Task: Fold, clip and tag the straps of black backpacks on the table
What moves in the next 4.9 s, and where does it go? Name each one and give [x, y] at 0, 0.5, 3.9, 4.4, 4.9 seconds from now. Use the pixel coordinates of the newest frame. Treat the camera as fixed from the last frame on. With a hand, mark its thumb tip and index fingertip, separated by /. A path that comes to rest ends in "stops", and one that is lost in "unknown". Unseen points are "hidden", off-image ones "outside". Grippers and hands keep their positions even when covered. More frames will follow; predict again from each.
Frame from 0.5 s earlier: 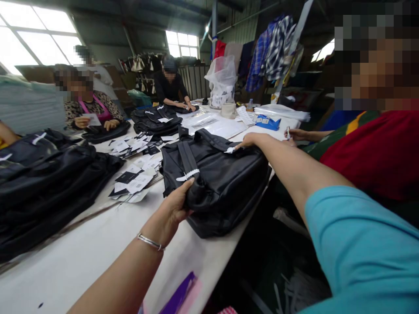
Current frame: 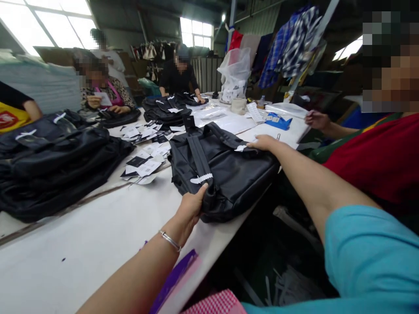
left hand: [209, 185]/[206, 188] [198, 199]/[196, 197] unknown

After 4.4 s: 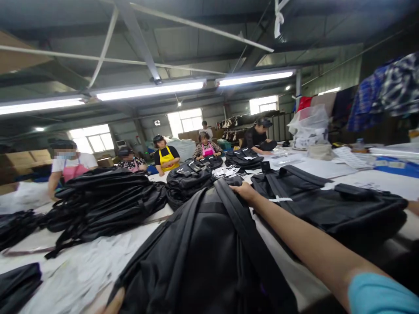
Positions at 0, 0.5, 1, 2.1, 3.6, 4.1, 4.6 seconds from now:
black backpack: [203, 257] [214, 293] [214, 289] [198, 271] [206, 270] stops
black and white hang tag: hidden hidden hidden [223, 202] [219, 226] [210, 238] [203, 248]
right hand: [228, 186]/[227, 187] [238, 231]/[241, 229] [243, 257]/[244, 242] [229, 205]/[229, 205] [193, 198]/[194, 200] [187, 204]/[188, 206] [195, 206]/[194, 207]

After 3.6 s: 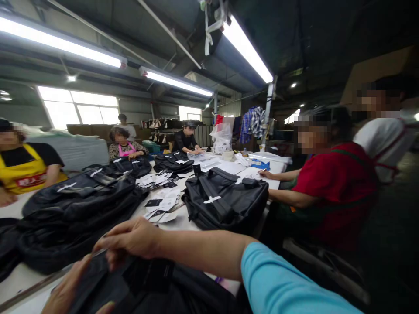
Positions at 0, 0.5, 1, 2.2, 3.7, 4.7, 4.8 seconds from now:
black and white hang tag: [151, 275] [134, 302] outside [127, 303] [90, 312] [119, 294] [118, 294]
right hand: [96, 246]/[97, 249] [79, 263]/[80, 267] [101, 253]/[98, 257] [117, 263]/[117, 262] [107, 276]/[109, 280] [119, 287]/[113, 285] [112, 287]/[109, 288]

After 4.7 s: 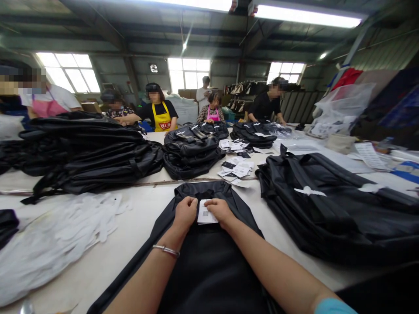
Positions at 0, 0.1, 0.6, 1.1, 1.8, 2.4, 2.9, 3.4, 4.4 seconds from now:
black backpack: [203, 257] [203, 257] [203, 257] [203, 257] [203, 257] [203, 257] [203, 257] [203, 257] outside
black and white hang tag: [207, 213] [207, 213] [208, 216] [208, 213] [207, 216] [204, 201] [201, 201] [197, 160] hidden
left hand: [196, 201]/[198, 205] [199, 202]/[201, 208] [203, 210]/[204, 216] [204, 209]/[205, 215] [203, 200]/[200, 208] [205, 211]/[210, 204] [196, 196]/[197, 201] [199, 158]/[196, 155] [124, 224]/[130, 223]
right hand: [207, 209]/[203, 205] [204, 206]/[202, 205] [202, 209]/[202, 210] [203, 206]/[202, 206] [201, 209]/[202, 209] [206, 197]/[204, 193] [220, 189]/[215, 185] [209, 200]/[209, 196] [189, 210]/[186, 215]

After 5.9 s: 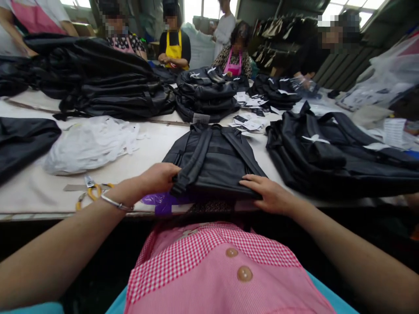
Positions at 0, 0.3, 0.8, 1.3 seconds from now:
black backpack: [215, 163] [216, 154] [215, 153] [214, 162]
right hand: [253, 201]/[238, 185] [255, 180]/[248, 174] [253, 150]/[249, 155] [243, 181]/[242, 164]

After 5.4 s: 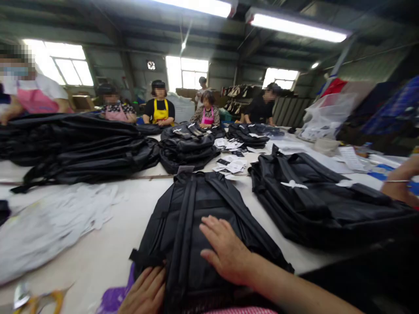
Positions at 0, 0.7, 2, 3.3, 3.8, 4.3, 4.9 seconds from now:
black backpack: [203, 231] [203, 230] [181, 242] [191, 232] [194, 233] [191, 234] [197, 231]
left hand: [163, 296]/[176, 279] [164, 303]/[175, 281] [131, 313]/[146, 292] unknown
right hand: [205, 253]/[202, 226] [183, 245]/[192, 222] [149, 179]/[146, 179] [136, 205]/[150, 212] [145, 206]/[162, 214] [144, 207]/[153, 214] [146, 202]/[154, 212]

